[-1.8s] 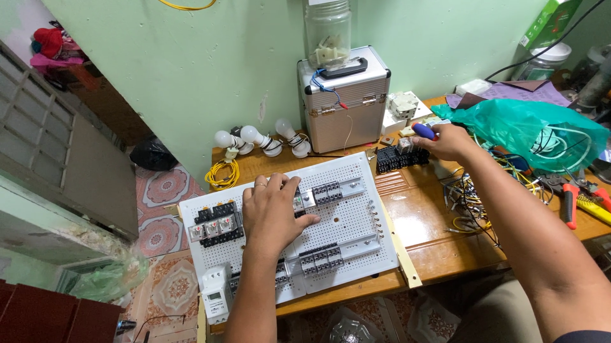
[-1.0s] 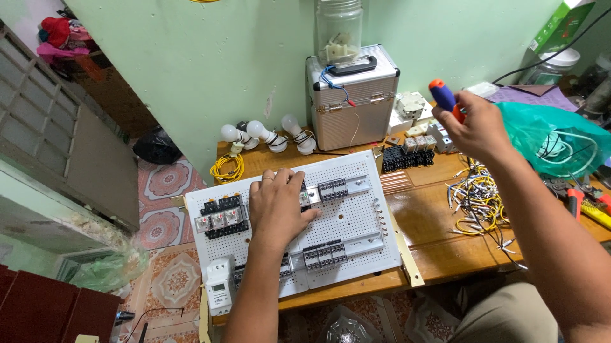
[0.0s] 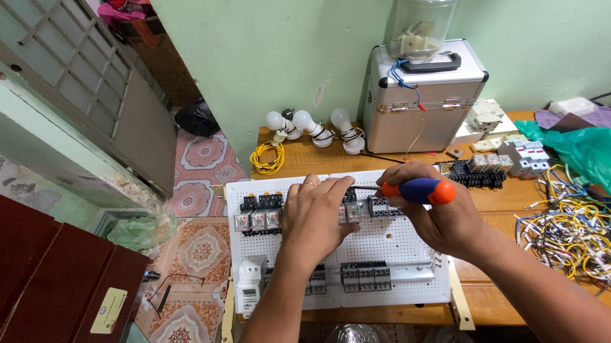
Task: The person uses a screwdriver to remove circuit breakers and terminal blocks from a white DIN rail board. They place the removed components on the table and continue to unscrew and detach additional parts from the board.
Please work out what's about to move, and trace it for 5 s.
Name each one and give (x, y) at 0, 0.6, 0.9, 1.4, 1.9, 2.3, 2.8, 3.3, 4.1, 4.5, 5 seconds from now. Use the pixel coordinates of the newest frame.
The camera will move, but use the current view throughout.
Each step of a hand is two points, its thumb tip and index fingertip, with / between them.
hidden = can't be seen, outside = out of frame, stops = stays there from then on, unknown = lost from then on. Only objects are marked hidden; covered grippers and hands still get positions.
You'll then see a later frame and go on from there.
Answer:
blue and orange screwdriver: (403, 190) (379, 163) (373, 214) (390, 247) (378, 218) (365, 241) (539, 139) (544, 150) (518, 148) (547, 138) (488, 221)
clear relay on black socket: (352, 211) (352, 211) (352, 211) (354, 217) (360, 226) (355, 208) (492, 154) (523, 171) (510, 176) stops
left hand: (358, 222)/(352, 180) (355, 227)/(351, 179) (352, 227)/(355, 178) (353, 232)/(354, 182) (363, 235)/(361, 192) (340, 219)/(354, 188) (368, 240)/(355, 188) (370, 237)/(358, 188) (369, 234)/(358, 187) (362, 235)/(354, 187) (340, 242)/(334, 180)
right hand: (390, 195)/(391, 181) (373, 174)/(371, 174) (377, 218)/(368, 202) (386, 241)/(376, 229) (375, 222)/(368, 203) (376, 240)/(358, 222) (517, 157)/(535, 145) (540, 161)/(549, 160) (515, 162)/(520, 152) (532, 148)/(543, 135) (475, 226)/(484, 202)

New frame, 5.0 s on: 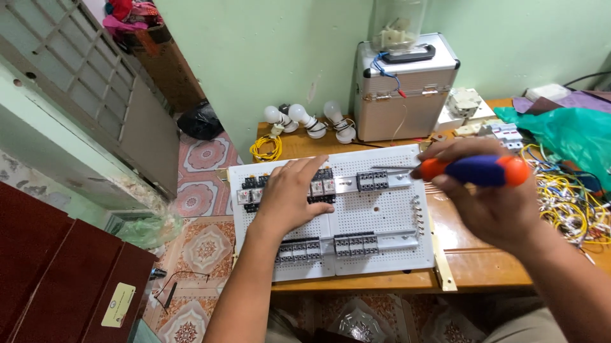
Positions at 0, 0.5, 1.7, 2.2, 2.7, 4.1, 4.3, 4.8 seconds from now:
blue and orange screwdriver: (449, 170) (372, 148) (376, 140) (354, 140) (352, 170) (335, 148) (336, 149) (331, 174)
left hand: (333, 211)/(326, 156) (328, 204)/(327, 156) (326, 206)/(327, 159) (326, 207)/(327, 159) (327, 207)/(327, 159) (327, 205)/(321, 171) (326, 204)/(320, 171) (327, 204)/(325, 173)
right hand: (439, 175)/(445, 154) (365, 150)/(369, 142) (357, 139)/(366, 137) (338, 145)/(345, 140) (339, 177)/(342, 163) (320, 156)/(331, 147) (318, 155)/(329, 147) (320, 180)/(327, 164)

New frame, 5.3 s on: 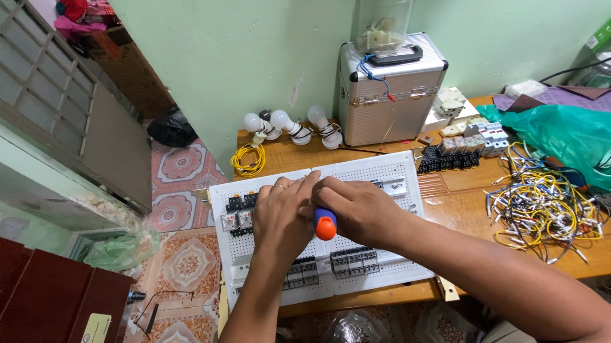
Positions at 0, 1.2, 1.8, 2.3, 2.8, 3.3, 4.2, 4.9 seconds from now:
blue and orange screwdriver: (324, 218) (352, 152) (341, 186) (353, 210) (384, 198) (342, 240) (450, 168) (445, 165)
clear relay on black socket: (322, 203) (322, 203) (322, 203) (322, 203) (322, 203) (325, 205) (437, 187) (434, 185)
left hand: (310, 205)/(318, 174) (326, 221)/(317, 169) (325, 222)/(314, 164) (329, 212)/(317, 174) (325, 217)/(317, 180) (321, 228)/(323, 187) (279, 205)/(253, 176) (270, 216)/(245, 200)
right hand: (320, 215)/(314, 206) (326, 155)/(339, 156) (317, 173)/(334, 174) (325, 194)/(338, 194) (358, 190)/(363, 199) (350, 230)/(326, 221) (443, 175)/(451, 167) (427, 173)/(440, 169)

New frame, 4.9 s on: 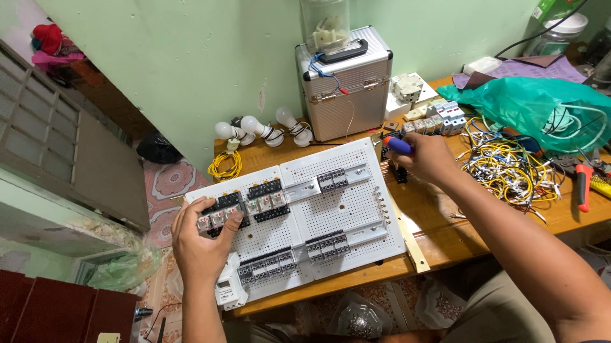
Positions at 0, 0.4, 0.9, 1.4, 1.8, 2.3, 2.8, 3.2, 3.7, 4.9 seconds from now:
blue and orange screwdriver: (403, 148) (439, 119) (322, 153) (291, 154) (283, 184) (289, 220) (285, 217) (296, 222) (412, 116) (419, 152)
clear relay on black socket: (278, 199) (278, 199) (278, 199) (278, 199) (278, 199) (271, 199) (278, 195) (281, 200) (384, 137) (413, 163)
left hand: (237, 215)/(214, 204) (239, 218)/(214, 208) (285, 224)/(271, 177) (283, 218)/(268, 181) (284, 219)/(271, 185) (282, 218)/(274, 178) (266, 214)/(277, 184) (283, 221)/(276, 184) (283, 225)/(275, 182) (289, 225)/(276, 186)
right hand: (387, 157)/(400, 153) (415, 122)/(424, 137) (310, 166)/(311, 153) (279, 169)/(281, 155) (273, 199)/(276, 180) (277, 217)/(268, 208) (292, 217)/(276, 208) (303, 209)/(290, 206) (401, 132)/(411, 124) (395, 174)/(421, 160)

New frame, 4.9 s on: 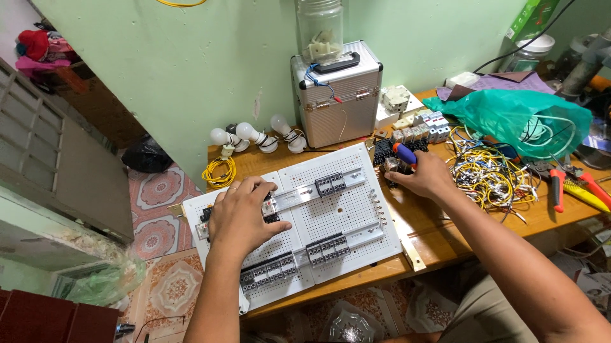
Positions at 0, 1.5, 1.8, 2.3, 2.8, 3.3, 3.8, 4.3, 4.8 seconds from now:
blue and orange screwdriver: (409, 157) (403, 164) (405, 167) (405, 166) (448, 168) (384, 202) (300, 170) (271, 162) (267, 187)
left hand: (287, 226)/(274, 189) (286, 225)/(274, 189) (286, 225)/(274, 189) (286, 224)/(274, 189) (274, 230)/(265, 187) (263, 226)/(255, 189) stops
right hand: (387, 178)/(411, 166) (393, 186)/(401, 164) (396, 188)/(402, 165) (396, 186)/(404, 161) (440, 181)/(441, 166) (375, 210)/(383, 196) (292, 181)/(297, 164) (266, 174)/(265, 159) (270, 198)/(260, 185)

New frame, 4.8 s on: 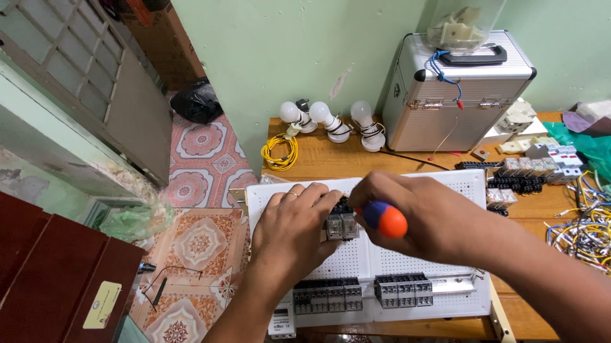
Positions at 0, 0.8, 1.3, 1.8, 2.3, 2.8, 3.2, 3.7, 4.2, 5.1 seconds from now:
blue and orange screwdriver: (372, 213) (389, 283) (368, 278) (360, 264) (554, 212) (575, 192) (550, 196) (548, 202) (546, 197) (443, 220)
clear relay on black socket: (349, 224) (353, 228) (351, 226) (353, 224) (505, 223) (550, 215) (528, 216) (528, 217) (524, 211) (555, 230)
left hand: (340, 243)/(338, 200) (336, 247)/(346, 201) (340, 247)/(349, 208) (345, 252)/(349, 204) (337, 249)/(345, 201) (335, 248)/(344, 201) (336, 250)/(343, 202) (337, 250)/(345, 202) (336, 250)/(344, 203) (342, 248)/(328, 199)
right hand: (372, 228)/(364, 209) (377, 264)/(373, 257) (372, 262)/(345, 244) (375, 256)/(366, 235) (531, 229)/(539, 196) (558, 204)/(578, 205) (539, 206)/(552, 213) (536, 216)/(542, 225) (528, 207)/(526, 220) (430, 229)/(431, 208)

